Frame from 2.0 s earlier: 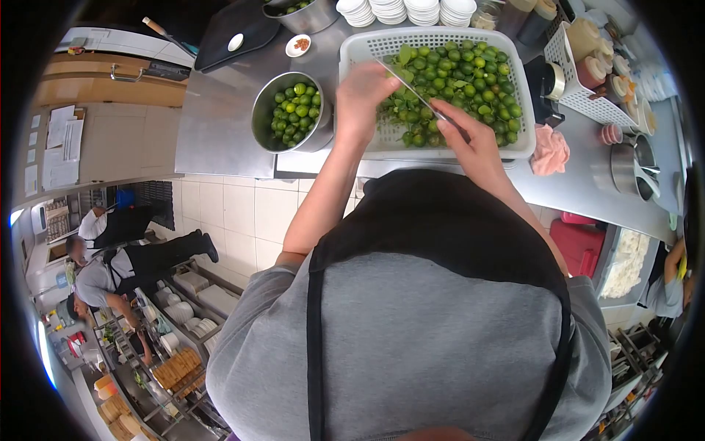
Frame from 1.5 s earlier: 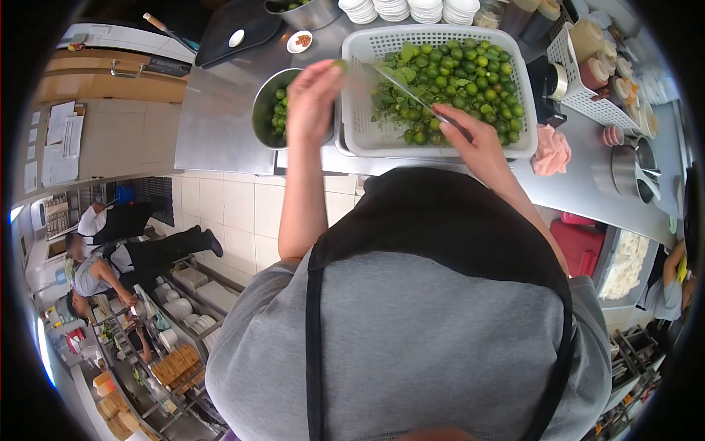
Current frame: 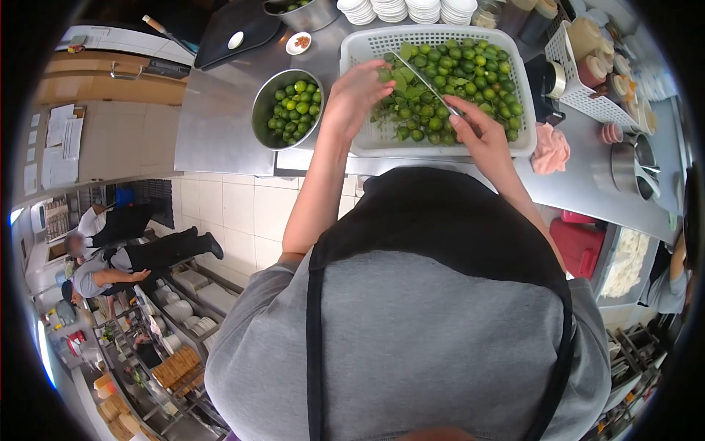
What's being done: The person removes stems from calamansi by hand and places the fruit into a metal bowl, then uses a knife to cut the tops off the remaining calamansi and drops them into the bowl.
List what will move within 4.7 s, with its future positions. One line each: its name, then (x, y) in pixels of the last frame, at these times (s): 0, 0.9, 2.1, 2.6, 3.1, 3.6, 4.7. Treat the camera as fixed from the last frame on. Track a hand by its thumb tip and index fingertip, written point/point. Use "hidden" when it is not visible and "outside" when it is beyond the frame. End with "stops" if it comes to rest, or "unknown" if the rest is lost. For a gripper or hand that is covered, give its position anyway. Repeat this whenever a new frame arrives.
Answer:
kitchen knife: (435, 94) (420, 93) (445, 89) (420, 101) (422, 95) (420, 97) (437, 94)
green calamansi: hidden hidden (393, 86) (375, 74) (400, 82) (373, 65) hidden
left hand: (378, 73)/(383, 59) (400, 79)/(396, 71) (393, 96)/(397, 86) (375, 73)/(371, 64) (400, 83)/(397, 72) (379, 66)/(372, 53) (395, 124)/(392, 114)
right hand: (452, 117)/(447, 99) (439, 111)/(434, 92) (460, 113)/(457, 94) (440, 121)/(434, 102) (438, 112)/(434, 93) (440, 120)/(434, 101) (453, 115)/(450, 97)

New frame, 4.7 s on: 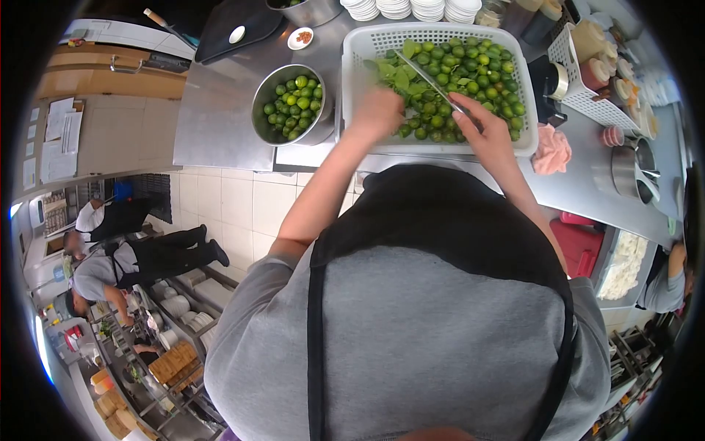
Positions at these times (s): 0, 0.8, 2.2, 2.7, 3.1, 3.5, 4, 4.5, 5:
kitchen knife: (439, 92) (426, 92) (439, 96) (471, 83) (432, 90) (428, 93) (431, 90) (428, 97) (427, 97)
green calamansi: hidden (384, 65) (289, 83) hidden hidden hidden hidden hidden hidden
green calamansi: hidden hidden hidden (432, 101) (390, 67) (392, 66) (419, 89) (386, 65) (363, 57)
left hand: (396, 121)/(394, 111) (379, 65)/(379, 50) (297, 79)/(287, 71) (429, 105)/(433, 95) (382, 63)/(385, 55) (384, 59)/(385, 52) (414, 90)/(416, 77) (385, 63)/(383, 52) (351, 56)/(354, 50)
right hand: (455, 113)/(453, 95) (443, 115)/(437, 98) (456, 117)/(451, 100) (482, 109)/(481, 91) (452, 114)/(447, 95) (447, 115)/(443, 96) (446, 106)/(442, 86) (448, 120)/(443, 99) (445, 114)/(440, 95)

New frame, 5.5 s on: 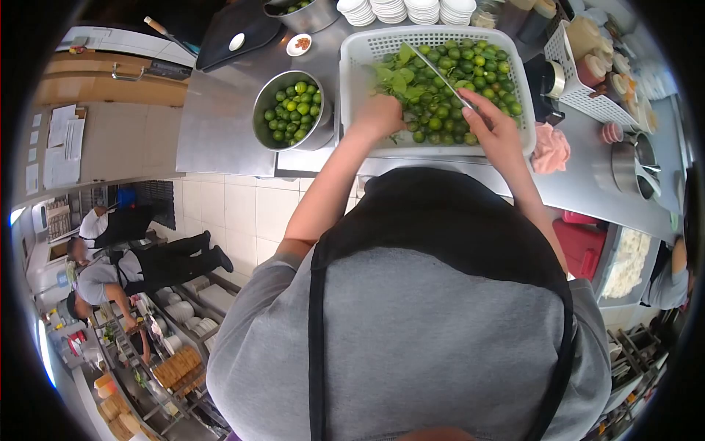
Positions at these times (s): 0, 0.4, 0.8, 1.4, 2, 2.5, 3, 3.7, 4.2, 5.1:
kitchen knife: (451, 88) (445, 88) (445, 89) (432, 94) (422, 97) (420, 98) (416, 101) (449, 91) (423, 97) (421, 99)
green calamansi: hidden hidden (403, 96) (381, 75) (396, 82) (382, 71) (340, 66) hidden hidden hidden
dark green calamansi: (419, 136) (419, 136) (419, 136) (419, 136) (419, 136) (419, 136) (419, 136) (406, 104) (385, 67) (385, 74)
left hand: (401, 122)/(395, 114) (406, 117)/(409, 110) (403, 106)/(404, 94) (373, 74)/(380, 61) (394, 85)/(391, 71) (384, 73)/(377, 61) (330, 67)/(332, 60) (407, 116)/(406, 105) (383, 69)/(378, 56) (390, 78)/(384, 67)
right hand: (465, 111)/(462, 93) (461, 113)/(458, 94) (460, 112)/(456, 92) (449, 119)/(444, 100) (440, 116)/(435, 95) (439, 118)/(433, 98) (436, 118)/(431, 99) (466, 116)/(461, 97) (441, 118)/(435, 98) (438, 117)/(433, 98)

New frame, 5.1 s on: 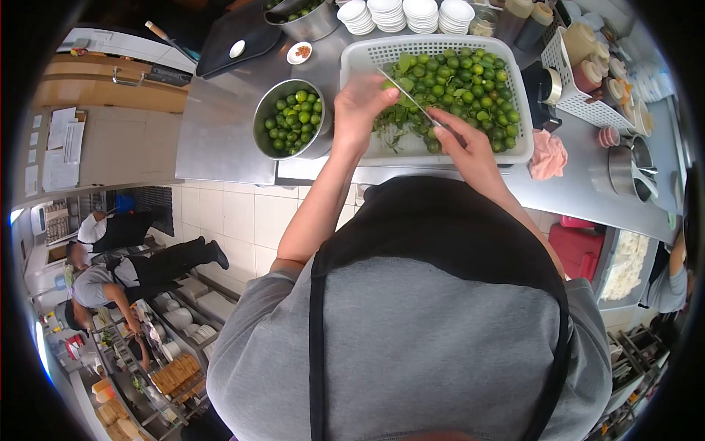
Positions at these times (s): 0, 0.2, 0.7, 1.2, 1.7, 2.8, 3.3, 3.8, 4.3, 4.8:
kitchen knife: (422, 109) (443, 103) (421, 113) (423, 110) (464, 92) (422, 113) (436, 101) (421, 100) (454, 100) (460, 98)
dark green calamansi: (389, 86) (388, 83) (381, 77) (369, 81) hidden hidden hidden hidden hidden hidden
green calamansi: hidden hidden hidden hidden hidden (381, 87) (398, 84) (405, 88) (290, 101) hidden
left hand: (392, 88)/(385, 77) (389, 87)/(385, 75) (378, 80)/(372, 68) (353, 75)/(357, 68) (436, 135)/(423, 128) (382, 88)/(377, 75) (395, 90)/(391, 76) (404, 94)/(400, 81) (304, 96)/(292, 86) (419, 119)/(420, 115)
right hand: (438, 126)/(433, 107) (447, 115)/(432, 105) (440, 135)/(434, 111) (439, 127)/(433, 106) (476, 116)/(474, 99) (440, 136)/(435, 116) (449, 119)/(445, 102) (438, 121)/(435, 101) (470, 124)/(466, 108) (471, 121)/(470, 103)

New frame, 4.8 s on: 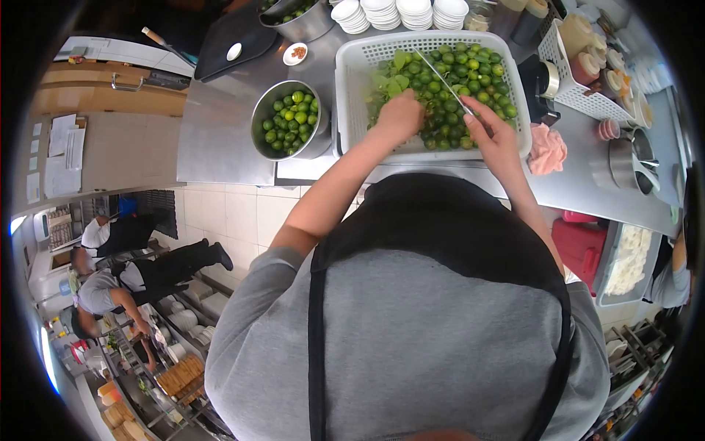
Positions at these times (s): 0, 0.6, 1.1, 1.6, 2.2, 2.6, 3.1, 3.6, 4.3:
kitchen knife: (454, 94) (449, 93) (420, 108) (428, 95) (414, 95) (445, 98) (441, 97) (437, 94) (422, 106)
green calamansi: hidden (418, 119) (383, 83) (405, 89) (398, 84) (284, 102) hidden hidden hidden
left hand: (415, 116)/(417, 112) (415, 124)/(420, 111) (384, 87)/(382, 71) (407, 98)/(405, 81) (392, 83)/(391, 73) (286, 102)/(276, 93) (408, 117)/(404, 111) (375, 97)/(380, 82) (372, 83)/(374, 70)
right hand: (466, 116)/(464, 99) (460, 115)/(457, 97) (438, 127)/(432, 107) (441, 114)/(437, 97) (432, 114)/(427, 95) (459, 120)/(455, 102) (458, 120)/(455, 101) (450, 117)/(448, 97) (441, 126)/(435, 105)

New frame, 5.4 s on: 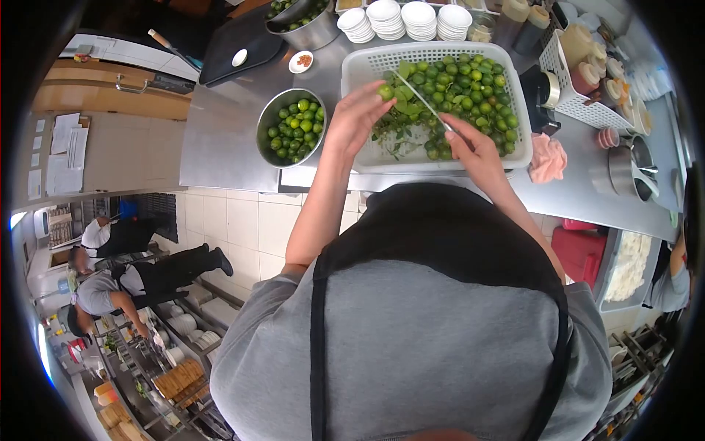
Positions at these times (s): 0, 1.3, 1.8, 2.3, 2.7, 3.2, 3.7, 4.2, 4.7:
kitchen knife: (434, 112) (434, 111) (452, 100) (452, 102) (457, 100) (423, 113) (425, 113) (425, 103) hidden
green calamansi: (387, 92) (292, 106) hidden hidden hidden hidden hidden hidden hidden
pile of calamansi leaves and stems: (402, 110) (402, 110) (401, 97) (396, 144) stops
left hand: (378, 93)/(384, 81) (298, 104)/(288, 97) (399, 111)/(412, 93) (390, 104)/(391, 103) (400, 85)/(399, 78) (386, 88)/(380, 79) (387, 83)/(380, 73) (383, 77)/(386, 70) (408, 105)/(400, 103)
right hand: (448, 133)/(443, 117) (451, 132)/(447, 114) (468, 125)/(465, 106) (466, 123)/(463, 105) (469, 129)/(466, 111) (439, 131)/(433, 111) (443, 131)/(438, 111) (443, 121)/(438, 103) unknown

